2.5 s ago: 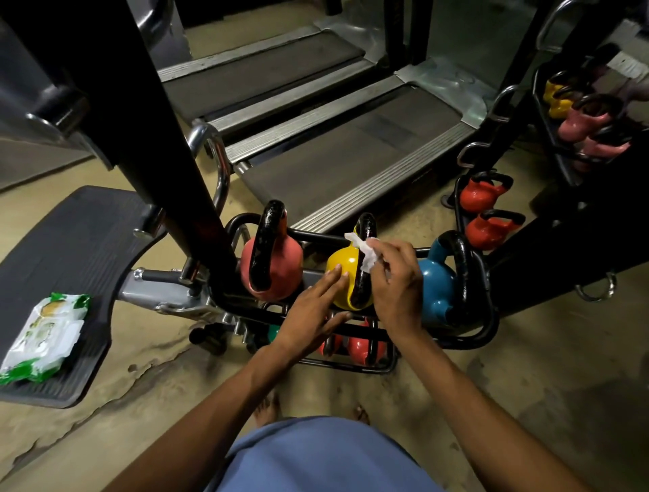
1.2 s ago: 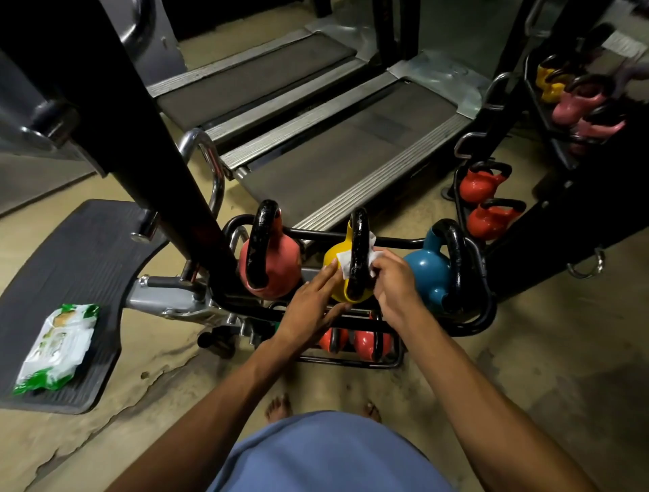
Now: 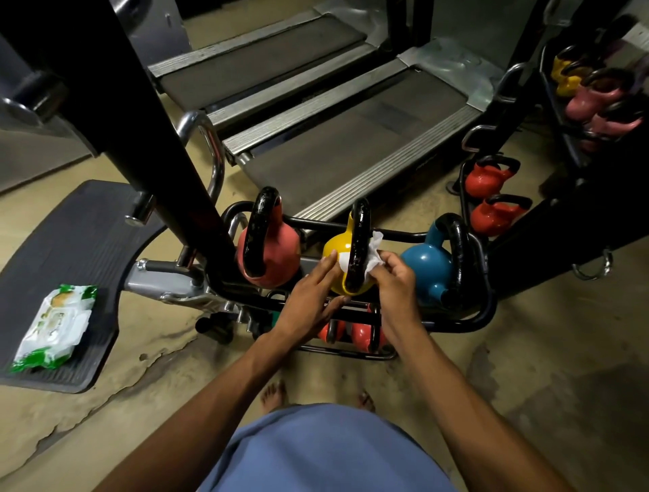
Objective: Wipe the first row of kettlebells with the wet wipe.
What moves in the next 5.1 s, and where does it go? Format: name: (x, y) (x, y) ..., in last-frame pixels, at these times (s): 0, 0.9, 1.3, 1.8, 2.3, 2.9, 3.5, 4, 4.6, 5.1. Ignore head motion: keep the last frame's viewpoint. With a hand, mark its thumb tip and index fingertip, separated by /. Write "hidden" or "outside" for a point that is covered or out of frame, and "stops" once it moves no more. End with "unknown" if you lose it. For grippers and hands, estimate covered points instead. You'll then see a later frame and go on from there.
white wet wipe: (372, 254) (374, 264) (349, 270) (350, 295) (374, 266) (327, 279) (342, 305) (337, 266) (358, 297) (365, 262)
left hand: (349, 298)/(343, 258) (347, 300)/(341, 256) (348, 301)/(343, 260) (347, 299)/(339, 256) (345, 301)/(342, 257) (340, 305)/(342, 274) (337, 306)/(340, 257) (348, 291)/(344, 258) (342, 295)/(339, 256) (345, 296)/(339, 256)
right hand: (369, 264)/(363, 253) (369, 271)/(369, 263) (357, 276)/(356, 264) (364, 292)/(359, 286) (368, 273)/(365, 264) (340, 272)/(338, 272) (360, 295)/(360, 301) (359, 269)/(351, 260) (354, 298)/(363, 285) (367, 265)/(371, 258)

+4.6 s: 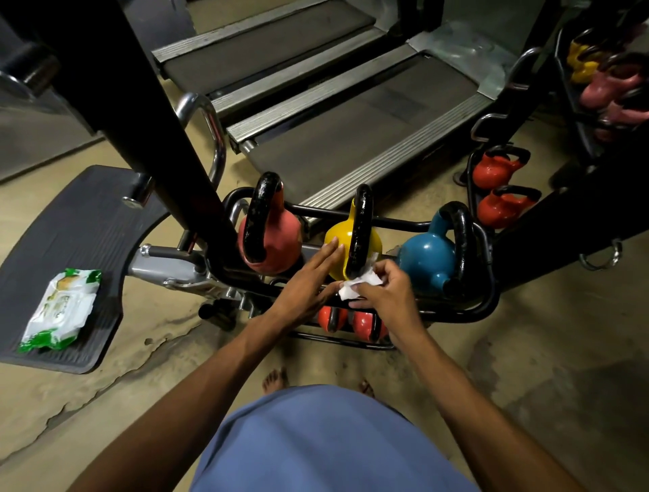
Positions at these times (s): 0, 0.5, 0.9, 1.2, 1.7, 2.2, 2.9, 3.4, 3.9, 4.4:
white wet wipe: (358, 284) (365, 248) (335, 277) (335, 275) (375, 265) (371, 263) (374, 244) (357, 220) (436, 239) (457, 191)
left hand: (343, 283)/(340, 244) (346, 283)/(340, 243) (332, 288)/(339, 255) (338, 284)/(342, 244) (353, 279)/(349, 259) (353, 281)/(349, 264) (349, 280)/(347, 264) (339, 270)/(343, 265) (386, 252)/(390, 240) (462, 274)/(476, 229)
right hand: (354, 285)/(364, 272) (368, 252)/(372, 245) (340, 268)/(335, 263) (350, 285)/(343, 282) (377, 263)/(372, 249) (372, 266)/(356, 255) (374, 250)/(371, 241) (361, 228)/(366, 220) (441, 245)/(444, 239) (463, 187)/(464, 193)

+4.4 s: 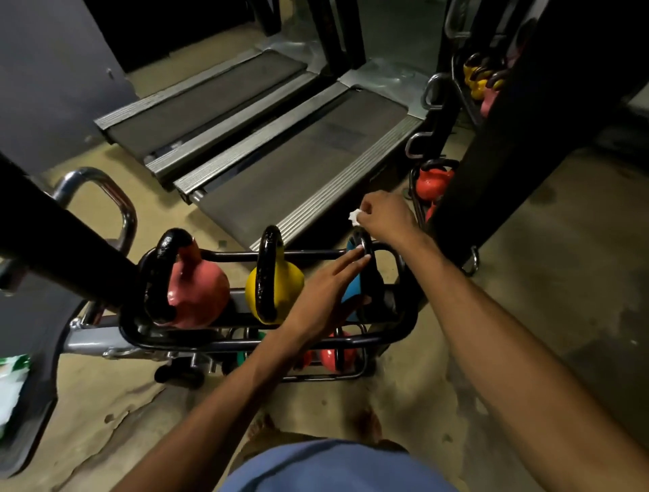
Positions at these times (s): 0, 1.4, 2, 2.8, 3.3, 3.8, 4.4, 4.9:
white wet wipe: (356, 217) (358, 225) (375, 239) (371, 242) (354, 240) (349, 231) (375, 245) (355, 251)
left hand: (366, 298)/(370, 252) (361, 295)/(368, 251) (360, 296)/(368, 253) (361, 306)/(364, 263) (362, 305)/(364, 263) (356, 306)/(363, 262) stops
right hand: (360, 213)/(364, 218) (363, 218)/(367, 234) (372, 242)/(364, 242) (371, 255)/(352, 249) (371, 253)/(352, 247) (349, 224)/(351, 226) (377, 247)/(370, 247) (369, 256)/(349, 253)

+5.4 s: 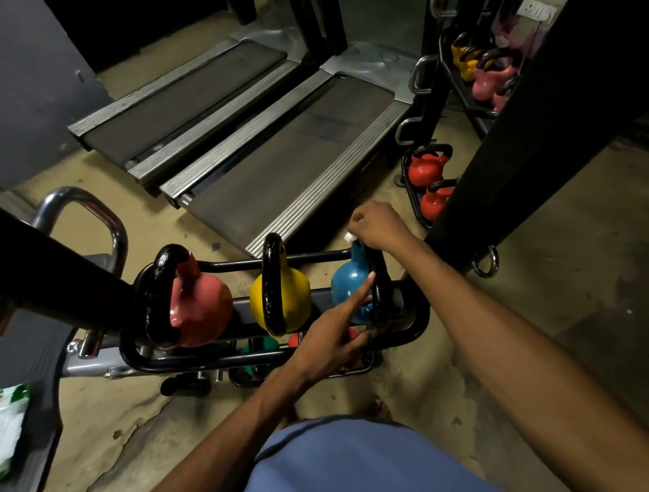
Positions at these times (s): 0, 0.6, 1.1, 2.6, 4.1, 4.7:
white wet wipe: (350, 236) (363, 259) (368, 236) (363, 264) (382, 261) (390, 284)
left hand: (374, 329)/(371, 272) (373, 329)/(365, 273) (372, 325)/(368, 282) (372, 318)/(372, 300) stops
right hand: (355, 226)/(356, 234) (380, 257)/(363, 257) (365, 238)/(369, 237) (382, 260)/(374, 258) (383, 262)/(371, 262) (395, 287)/(389, 273)

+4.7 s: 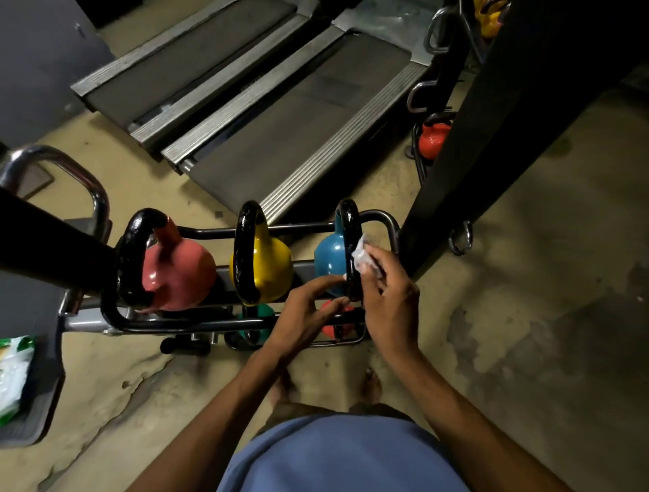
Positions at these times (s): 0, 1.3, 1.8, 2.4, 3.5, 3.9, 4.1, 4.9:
white wet wipe: (364, 259) (363, 247) (348, 269) (357, 212) (356, 220) (343, 274) stops
left hand: (345, 297)/(348, 276) (347, 313)/(347, 275) (349, 309)/(344, 272) (347, 313)/(342, 272) stops
right hand: (368, 262)/(364, 247) (363, 247)/(359, 246) (361, 285)/(350, 264) (363, 212)/(355, 207) (357, 218)/(351, 212) (352, 295)/(339, 282) (341, 296)/(334, 285) (369, 264)/(358, 259)

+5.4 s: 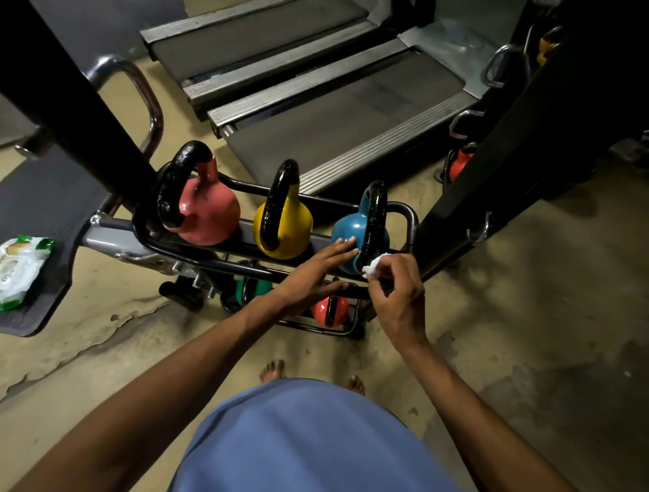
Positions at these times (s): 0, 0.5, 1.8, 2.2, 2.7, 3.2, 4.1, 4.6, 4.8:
white wet wipe: (374, 267) hidden (356, 250) (374, 268) (347, 249) (338, 242) (361, 245) (370, 260) (349, 263)
left hand: (346, 283)/(356, 246) (339, 279)/(354, 249) (338, 282)/(358, 248) (338, 282)/(356, 247) (344, 280)/(355, 250) (344, 283)/(354, 253) (362, 268)/(358, 247) (355, 273)/(358, 248) (352, 277)/(359, 250)
right hand: (373, 272)/(377, 268) (354, 255)/(352, 245) (377, 249)/(362, 236) (367, 274)/(377, 265) (354, 264)/(348, 258) (355, 259)/(346, 248) (382, 249)/(376, 242) (372, 270)/(373, 263) (360, 272)/(354, 264)

